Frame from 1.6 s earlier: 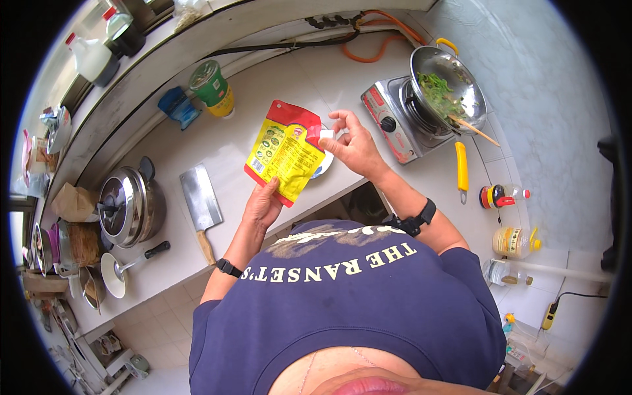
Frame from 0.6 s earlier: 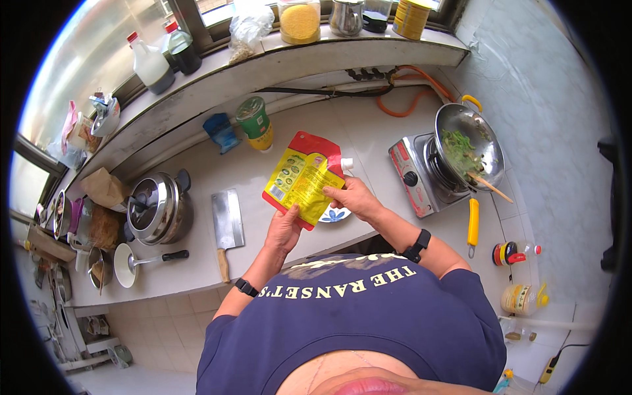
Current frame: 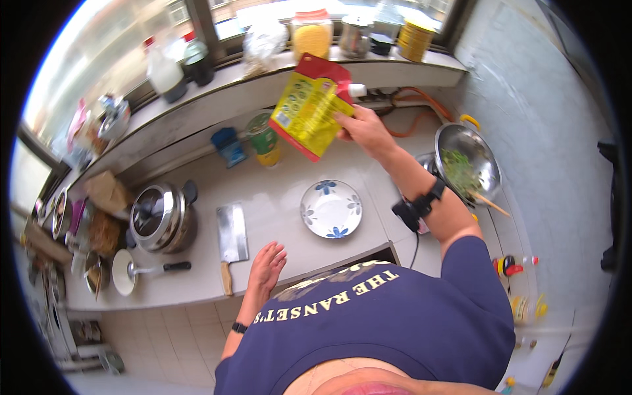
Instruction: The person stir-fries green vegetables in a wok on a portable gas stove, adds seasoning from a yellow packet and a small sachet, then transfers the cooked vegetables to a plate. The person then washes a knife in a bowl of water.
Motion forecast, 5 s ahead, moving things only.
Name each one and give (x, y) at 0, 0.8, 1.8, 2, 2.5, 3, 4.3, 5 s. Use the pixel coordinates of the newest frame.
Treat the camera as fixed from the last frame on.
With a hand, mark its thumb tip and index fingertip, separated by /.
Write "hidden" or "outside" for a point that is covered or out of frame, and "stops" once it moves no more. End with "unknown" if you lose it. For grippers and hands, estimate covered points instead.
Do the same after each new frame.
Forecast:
yellow and red seasoning pouch: (312, 107) (325, 130) stops
wooden spatula: (488, 202) (488, 202) (488, 202) (488, 202) (480, 197) (479, 173) (451, 172) (476, 201)
left hand: (273, 247)/(275, 243) (268, 284)/(271, 283) (295, 260)/(296, 260) (314, 247)/(313, 248) (324, 245)/(322, 247) (322, 245)/(318, 248) stops
right hand: (335, 115)/(331, 117) (338, 128)/(338, 129) (334, 153)/(335, 142) (396, 189)/(390, 167) (492, 211)/(491, 202) (487, 183)/(484, 181) (464, 180)/(459, 179) (488, 203)/(483, 201)

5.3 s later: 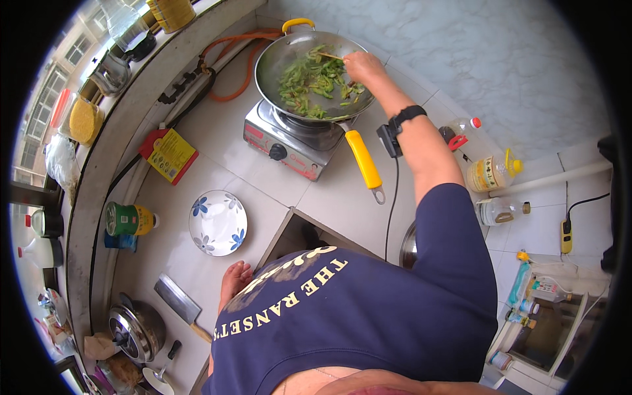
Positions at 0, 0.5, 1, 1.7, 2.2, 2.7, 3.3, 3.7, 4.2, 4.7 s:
wooden spatula: (336, 57) (321, 89) (359, 91) (303, 78) (334, 66) (357, 81) (343, 98) (325, 54) (340, 78) (347, 56)
right hand: (345, 67)/(342, 67) (336, 85)/(331, 85) (369, 93)/(366, 94) (319, 77)/(315, 78) (346, 75)/(344, 75) (373, 82)/(369, 82) (358, 93)/(354, 94) (336, 61)/(336, 64) (355, 79)/(352, 79) (359, 63)/(359, 65)

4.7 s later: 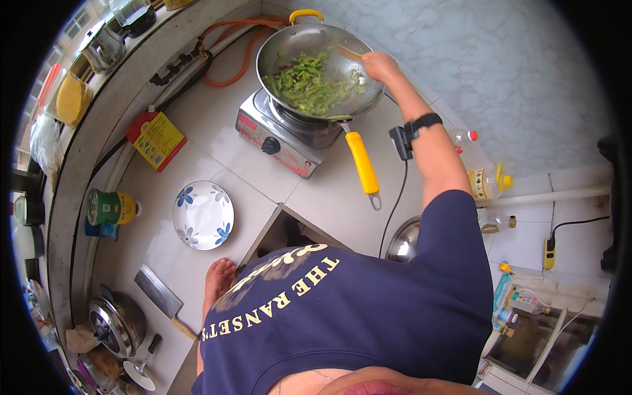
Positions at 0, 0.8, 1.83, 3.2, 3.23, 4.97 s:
wooden spatula: (353, 53) (341, 72) (349, 80) (356, 99) (356, 99) hidden
left hand: (222, 258)/(224, 259) (222, 258)/(224, 259) (220, 261)/(222, 262) (218, 260)/(221, 259) (217, 259)/(221, 258) (215, 299)/(219, 298)
right hand: (363, 63)/(363, 65) (357, 76)/(356, 78) (367, 85)/(363, 86) (373, 107)/(375, 91) (374, 106)/(376, 89) (233, 35)/(228, 38)

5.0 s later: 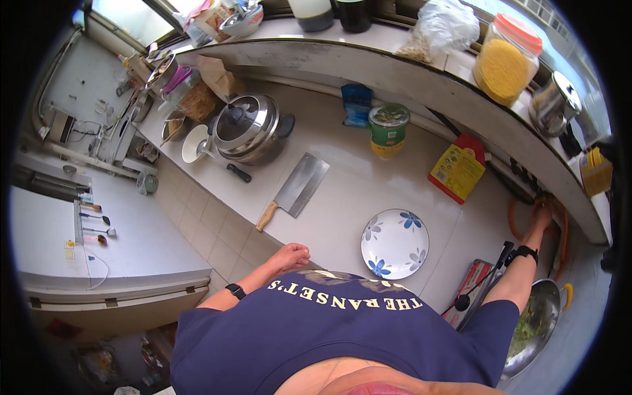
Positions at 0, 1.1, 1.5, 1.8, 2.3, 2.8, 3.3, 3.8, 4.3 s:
left hand: (307, 250)/(307, 251) (314, 247)/(316, 247) (323, 246)/(326, 246) (321, 251)/(325, 249) (322, 252)/(325, 251) (321, 254)/(324, 254) (328, 257)/(330, 256) (274, 135)/(277, 128) (255, 17)/(243, 9)
right hand: (549, 201)/(545, 195) (484, 203)/(478, 202) (443, 251)/(441, 249) (427, 272)/(424, 271) (447, 299)/(452, 301) (465, 288)/(468, 287) (469, 291)/(480, 286) (417, 253)/(426, 240) (406, 265)/(412, 257)

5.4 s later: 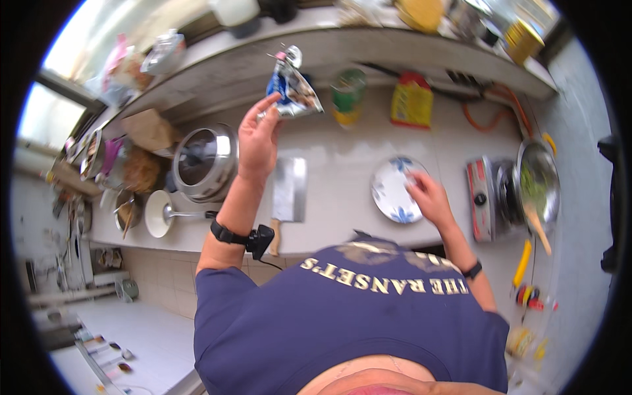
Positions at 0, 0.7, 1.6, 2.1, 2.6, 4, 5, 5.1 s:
white and blue seasoning sachet: (291, 87) (424, 187) (434, 185) (445, 202) (451, 192) (493, 196) (496, 195) (502, 191)
left hand: (269, 107)/(274, 93) (390, 209)/(398, 195) (392, 189)/(404, 178) (419, 186)/(427, 183) (425, 169)/(429, 170) (465, 209)/(467, 194) (478, 175)/(475, 177) (485, 170)/(482, 172)
right hand: (407, 188)/(408, 177) (431, 168)/(434, 167) (462, 185)/(450, 182) (448, 202)/(443, 205) (464, 197)/(462, 205) (497, 208)/(493, 218) (497, 202)/(492, 202) (501, 200)/(494, 197)

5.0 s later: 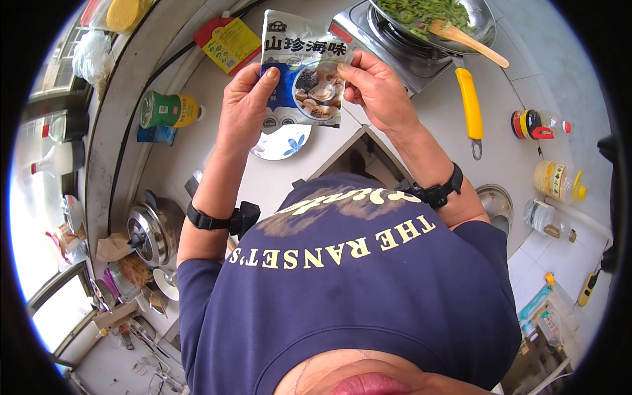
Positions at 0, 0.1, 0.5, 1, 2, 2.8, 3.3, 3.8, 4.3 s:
white and blue seasoning sachet: (303, 71) (306, 59) outside outside outside outside outside outside outside
left hand: (275, 69)/(283, 69) (277, 55)/(284, 57) outside outside outside outside outside outside outside
right hand: (342, 64)/(337, 70) (346, 58)/(336, 62) (352, 72)/(343, 69) (371, 98)/(367, 100) (378, 103)/(374, 104) (373, 105)/(370, 106) (375, 106)/(371, 106) (378, 109)/(375, 110) (376, 112)/(374, 112)

